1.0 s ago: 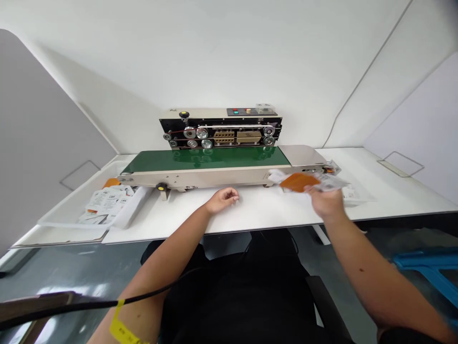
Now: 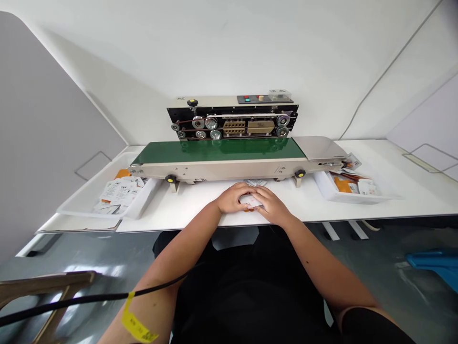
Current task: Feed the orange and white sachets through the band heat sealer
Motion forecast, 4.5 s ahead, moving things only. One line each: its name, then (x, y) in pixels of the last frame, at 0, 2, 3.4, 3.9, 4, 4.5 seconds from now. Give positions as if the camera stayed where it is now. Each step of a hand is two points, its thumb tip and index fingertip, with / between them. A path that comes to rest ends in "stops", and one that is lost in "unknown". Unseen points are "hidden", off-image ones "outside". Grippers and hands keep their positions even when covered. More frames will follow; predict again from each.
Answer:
white printed sachet: hidden (299, 131) (219, 146) stops
orange sachet: hidden (256, 192) (255, 190) (263, 190) (270, 181) (254, 183)
left hand: (254, 211)/(258, 193) (243, 187)/(241, 186) (245, 189)/(243, 190) (245, 191)/(245, 189) (245, 191)/(245, 186) (246, 189)/(247, 182)
right hand: (253, 207)/(247, 194) (298, 136)/(301, 133) (258, 201)/(257, 189) (275, 192)/(269, 192) (283, 186)/(277, 185) (263, 185)/(260, 185)

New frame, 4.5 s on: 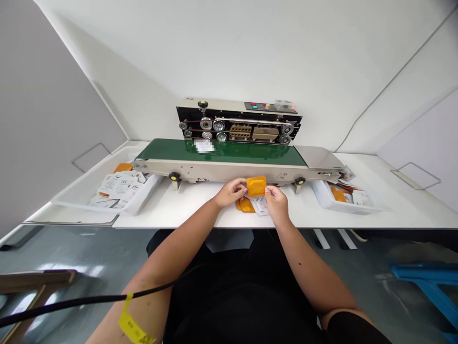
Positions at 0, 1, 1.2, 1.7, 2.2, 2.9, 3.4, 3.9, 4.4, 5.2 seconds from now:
orange sachet: (256, 186) (253, 192) (252, 192) (255, 192) (255, 193) (296, 138) (276, 151) (314, 128) (298, 133) (276, 139)
right hand: (266, 189)/(262, 189) (258, 193)/(257, 183) (258, 193)/(257, 184) (263, 189)/(261, 185) (263, 189)/(261, 184) (300, 142)/(301, 146) (281, 151)/(283, 153) (313, 138)/(314, 136) unknown

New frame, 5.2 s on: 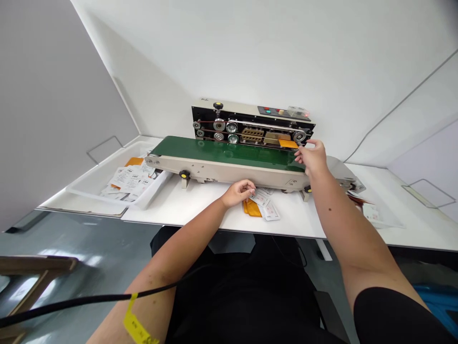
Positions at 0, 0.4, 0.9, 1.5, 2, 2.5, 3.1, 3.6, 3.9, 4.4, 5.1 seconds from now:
orange sachet: (288, 144) (272, 142) (272, 142) (272, 142) (272, 142) (272, 142) (272, 142) hidden hidden hidden hidden
white printed sachet: hidden hidden (272, 205) (276, 203) (278, 206) (309, 147) (271, 143) stops
white printed sachet: hidden hidden hidden hidden hidden hidden hidden (262, 203) (262, 197) (269, 205) (268, 192)
left hand: (257, 191)/(254, 189) (259, 202)/(256, 199) (260, 212)/(263, 198) (261, 199)/(263, 192) (260, 197)/(259, 190) (259, 195)/(257, 187) (258, 208)/(261, 198) (259, 198)/(261, 198) (256, 193)/(260, 192) (260, 199)/(262, 195) (261, 193)/(258, 189)
right hand: (299, 146)/(307, 142) (274, 191)/(275, 191) (262, 211)/(263, 196) (264, 208)/(266, 195) (273, 203)/(272, 201) (312, 152)/(313, 146) (282, 180)/(279, 173) (260, 205)/(259, 191) (267, 197)/(263, 191) (272, 203)/(264, 199) (274, 197)/(272, 195)

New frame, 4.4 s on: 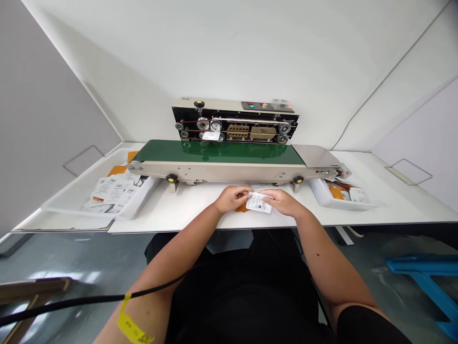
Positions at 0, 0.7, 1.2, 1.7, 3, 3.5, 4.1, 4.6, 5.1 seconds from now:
white printed sachet: (259, 202) (257, 188) (253, 192) (252, 203) (275, 139) (255, 139) stops
orange sachet: hidden hidden hidden hidden (243, 204) (247, 205) (245, 192) (250, 189) (253, 198)
left hand: (250, 196)/(252, 192) (250, 190)/(248, 187) (251, 193)/(244, 191) (253, 196)/(249, 193) (249, 190)/(245, 188) (251, 214)/(256, 200) (245, 188)/(250, 180) (246, 186)/(243, 182) (250, 192)/(244, 189)
right hand: (262, 199)/(255, 195) (263, 192)/(263, 191) (253, 191)/(254, 190) (255, 200)/(251, 201) (278, 140)/(280, 140) (259, 202)/(261, 187) (259, 199)/(262, 186) (257, 189)/(255, 189) (260, 192)/(257, 188)

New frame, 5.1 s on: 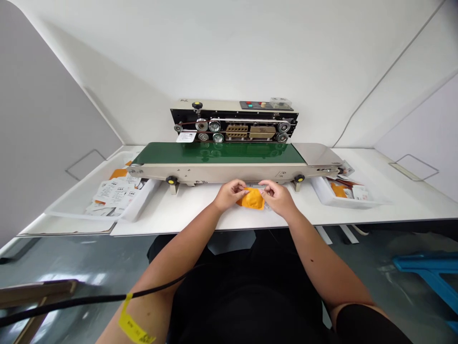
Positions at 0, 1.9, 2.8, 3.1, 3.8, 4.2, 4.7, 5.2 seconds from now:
orange sachet: (253, 199) hidden (136, 149) stops
white printed sachet: (262, 201) (262, 201) (262, 201) (260, 202) (260, 210) (262, 211) (290, 180) (298, 137)
left hand: (250, 192)/(245, 189) (248, 190)/(245, 189) (249, 198)/(249, 195) (251, 208)/(254, 199) (254, 205)/(258, 194) (255, 206)/(254, 204) (252, 196)/(248, 198) (251, 196)/(248, 199)

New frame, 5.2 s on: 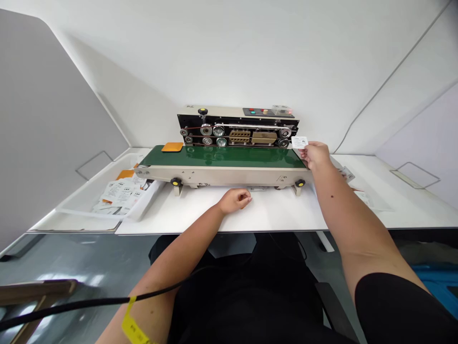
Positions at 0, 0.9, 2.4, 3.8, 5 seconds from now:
white printed sachet: (299, 142) (259, 143) (259, 143) hidden hidden
orange sachet: hidden (244, 200) (253, 202) (289, 142) (238, 142)
left hand: (253, 199)/(249, 202) (242, 189)/(244, 191) (252, 196)/(246, 192) (250, 197)/(247, 196) (251, 203)/(251, 189)
right hand: (301, 148)/(302, 144) (245, 206)/(244, 195) (257, 198)/(256, 192) (292, 145)/(293, 144) (254, 203)/(257, 187)

